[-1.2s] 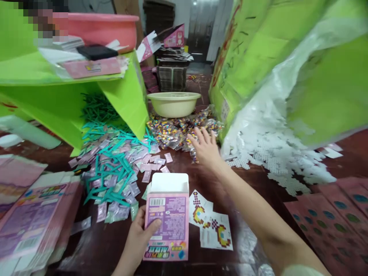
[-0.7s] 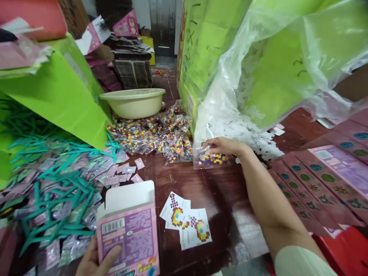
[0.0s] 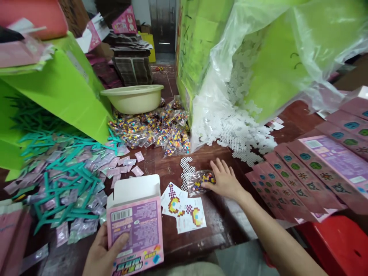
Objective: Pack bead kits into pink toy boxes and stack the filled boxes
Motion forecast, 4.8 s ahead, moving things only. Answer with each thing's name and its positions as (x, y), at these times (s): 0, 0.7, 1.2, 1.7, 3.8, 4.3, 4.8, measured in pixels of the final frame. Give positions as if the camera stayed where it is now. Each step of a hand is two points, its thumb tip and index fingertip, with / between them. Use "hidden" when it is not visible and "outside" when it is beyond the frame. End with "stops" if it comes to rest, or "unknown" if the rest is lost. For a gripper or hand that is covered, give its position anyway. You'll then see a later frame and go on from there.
pink toy box: (136, 228) (136, 240) (141, 232) (156, 239) outside hidden hidden
bag of colorful beads: (200, 182) (183, 176) (182, 177) (163, 179) hidden hidden hidden
white plastic pegboard: (187, 172) (187, 172) (175, 186) (151, 185) hidden hidden hidden
left hand: (128, 228)/(121, 218) (129, 241)/(120, 229) (131, 234)/(128, 220) (145, 251)/(143, 226) unknown
right hand: (201, 180)/(209, 163) (180, 171)/(184, 150) (180, 177)/(183, 167) (149, 195)/(157, 167) (186, 243)/(182, 236) unknown

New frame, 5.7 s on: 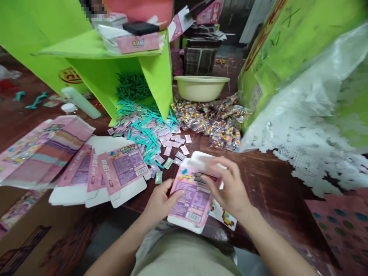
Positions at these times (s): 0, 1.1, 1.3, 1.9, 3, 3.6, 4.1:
pink toy box: (193, 195) (195, 210) (193, 210) (171, 207) (138, 208) (98, 207) (111, 214)
pixel pattern card: (212, 183) (212, 183) (212, 183) (210, 186) (178, 166) (178, 169) (152, 164)
left hand: (183, 191)/(184, 187) (183, 181)/(182, 181) (182, 193)/(182, 187) (161, 223)/(160, 194) (133, 210)/(128, 202) (96, 205)/(89, 205) (107, 214)/(102, 213)
right hand: (203, 179)/(204, 167) (204, 183)/(203, 184) (208, 189)/(203, 192) (208, 198)/(209, 192) (180, 166)/(182, 160) (179, 169)/(180, 164) (155, 166)/(155, 162)

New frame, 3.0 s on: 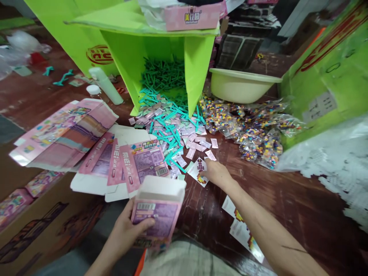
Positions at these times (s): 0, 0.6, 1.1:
pink toy box: (156, 215) (115, 204) (130, 216)
pixel pattern card: (200, 172) (199, 175) (173, 165)
left hand: (152, 216)/(145, 203) (114, 203)/(107, 199) (127, 219)/(119, 212)
right hand: (202, 172)/(204, 166) (201, 176)/(202, 170) (176, 168)/(176, 163)

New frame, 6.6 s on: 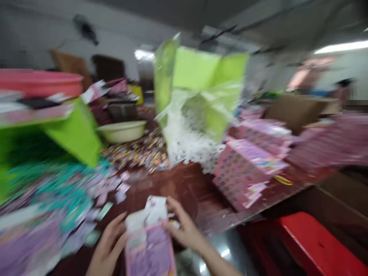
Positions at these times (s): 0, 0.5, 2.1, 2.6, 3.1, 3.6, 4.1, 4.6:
pink toy box: (149, 247) (154, 268) (182, 206) hidden hidden hidden hidden hidden
pink toy box: (29, 245) (29, 245) hidden hidden outside (73, 195) (105, 196) (105, 180)
left hand: (127, 230)/(128, 219) (118, 260)/(115, 231) unknown
right hand: (165, 227)/(166, 201) (143, 247)/(135, 238) (185, 167)/(177, 161) unknown

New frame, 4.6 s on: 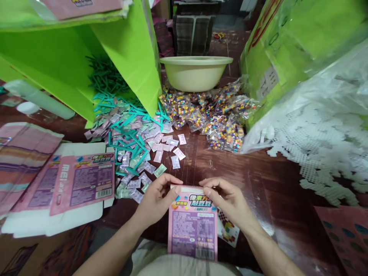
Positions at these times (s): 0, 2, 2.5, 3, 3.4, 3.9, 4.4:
pink toy box: (193, 224) (161, 214) (168, 220) (176, 227) (185, 234) (194, 228) (178, 203)
pixel pattern card: (212, 201) (212, 201) (212, 201) (223, 196) (217, 207) hidden hidden
teal plastic tweezers: hidden (201, 166) (215, 180) (233, 182) (241, 192) hidden hidden
bag of colorful beads: hidden hidden hidden hidden hidden (235, 149) (239, 139)
left hand: (180, 186)/(179, 185) (162, 209)/(162, 183) unknown
right hand: (205, 188)/(203, 189) (207, 175)/(203, 166) (216, 198)/(218, 182) (229, 186)/(229, 185) (237, 197)/(236, 198) (188, 207)/(197, 179) (256, 148)/(252, 142)

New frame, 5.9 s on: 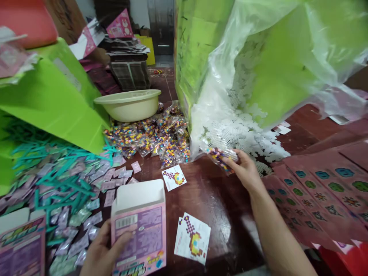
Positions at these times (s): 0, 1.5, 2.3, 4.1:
pink toy box: hidden (162, 274) (148, 253) hidden
bag of colorful beads: (221, 158) (161, 238) hidden hidden
right hand: (223, 157)/(227, 149) (172, 232)/(160, 229) (161, 240)/(161, 224) unknown

